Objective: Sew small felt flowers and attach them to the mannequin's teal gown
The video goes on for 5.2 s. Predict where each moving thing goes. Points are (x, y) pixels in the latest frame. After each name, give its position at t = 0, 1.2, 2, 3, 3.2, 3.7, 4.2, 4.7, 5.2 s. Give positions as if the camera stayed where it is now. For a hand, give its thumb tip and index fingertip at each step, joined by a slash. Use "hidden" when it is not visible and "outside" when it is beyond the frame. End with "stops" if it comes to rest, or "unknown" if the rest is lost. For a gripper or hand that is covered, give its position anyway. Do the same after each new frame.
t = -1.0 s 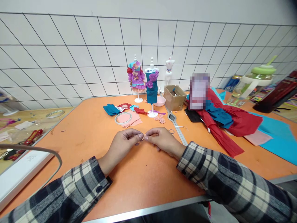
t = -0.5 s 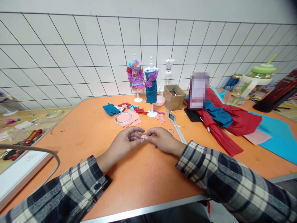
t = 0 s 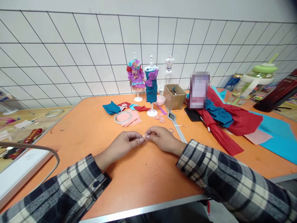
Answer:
small pink felt flower: (146, 137) (145, 144) (146, 145) (147, 144) (147, 144) (147, 142) (148, 135) (144, 134) (143, 134)
left hand: (146, 140)/(144, 144) (145, 143)/(144, 146) (144, 144)/(143, 144) (145, 144)/(145, 145) (144, 144)/(145, 144) (144, 143)/(145, 144) (145, 138)/(145, 135) (143, 134)/(142, 134) (143, 133)/(143, 133)
right hand: (146, 137)/(145, 137) (145, 144)/(147, 145) (149, 143)/(147, 143) (151, 142)/(149, 144) (153, 142)/(150, 144) (151, 143)/(150, 144) (147, 137)/(147, 138) (146, 136)/(144, 135) (143, 135)/(144, 137)

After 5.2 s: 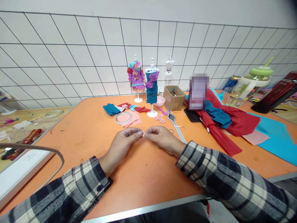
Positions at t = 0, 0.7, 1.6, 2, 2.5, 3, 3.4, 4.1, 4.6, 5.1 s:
left hand: (144, 133)/(143, 133) (147, 135)/(146, 133) (147, 142)/(145, 145) (146, 139)/(144, 143) (146, 135)/(144, 132) (143, 134)/(143, 135) (144, 134)/(144, 135) (144, 135)/(144, 136) (145, 133)/(143, 131) (146, 139)/(144, 141)

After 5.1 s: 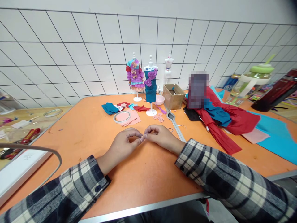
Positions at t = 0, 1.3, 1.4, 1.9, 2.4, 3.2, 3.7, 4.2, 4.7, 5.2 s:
left hand: (144, 138)/(143, 140) (143, 132)/(142, 128) (143, 132)/(143, 129) (142, 134)/(142, 136) (144, 134)/(143, 135) (143, 135)/(144, 138) (143, 132)/(141, 132) (143, 133)/(141, 135) (144, 134)/(143, 136) (143, 133)/(144, 134)

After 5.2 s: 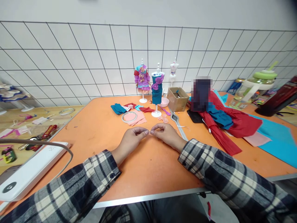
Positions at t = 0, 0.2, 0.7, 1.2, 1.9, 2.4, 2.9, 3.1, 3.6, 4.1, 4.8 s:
mannequin in teal gown: (157, 92) (157, 92) (157, 92) (155, 91) (149, 98) (149, 103) (148, 104) (149, 104) (149, 104) (148, 103) (146, 101)
small pink felt flower: (149, 133) (150, 132) (155, 130) (159, 128) (164, 126) (154, 94) (152, 97) (152, 95) (154, 95) hidden hidden
left hand: (150, 132)/(149, 133) (151, 134)/(150, 134) (144, 127)/(146, 127) (156, 107)/(156, 108) (149, 117)/(151, 120) (150, 123)/(149, 126) (150, 123)/(151, 126) (151, 123)/(151, 127) (150, 125)/(152, 126) (150, 123)/(149, 127) (149, 120)/(149, 123)
right hand: (150, 133)/(151, 133) (151, 131)/(152, 132) (155, 129)/(156, 131) (168, 134)/(166, 135) (165, 126)/(165, 128) (154, 93)/(154, 95) (152, 95)/(152, 98) (153, 94)/(153, 96) (154, 94)/(161, 91) (163, 90)/(160, 85) (166, 122)/(167, 121)

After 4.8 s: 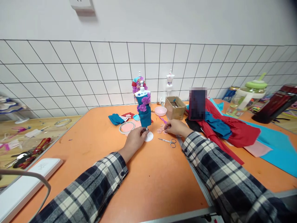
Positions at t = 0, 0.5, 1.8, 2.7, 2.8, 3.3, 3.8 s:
small pink felt flower: (164, 129) (167, 123) (156, 118) (152, 112) (152, 113) (154, 112) (150, 113)
right hand: (166, 132)/(166, 130) (165, 123)/(167, 124) (156, 120)/(160, 116) (152, 113)/(162, 107) (152, 113)/(162, 107) (153, 112)/(162, 108) (150, 113)/(155, 114)

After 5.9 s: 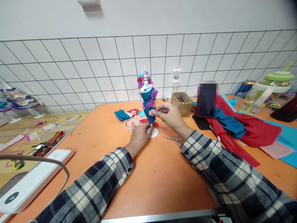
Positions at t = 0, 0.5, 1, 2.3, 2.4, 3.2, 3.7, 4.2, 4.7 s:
small pink felt flower: hidden hidden hidden (155, 110) (155, 112) (152, 115) (153, 116) (149, 113) hidden
right hand: (151, 112)/(156, 113) (154, 113)/(156, 115) (153, 117)/(153, 114) (157, 111)/(160, 111) (156, 113)/(159, 113) (152, 115)/(163, 114) (156, 117)/(153, 117) (165, 111)/(162, 108) (168, 122)/(169, 121)

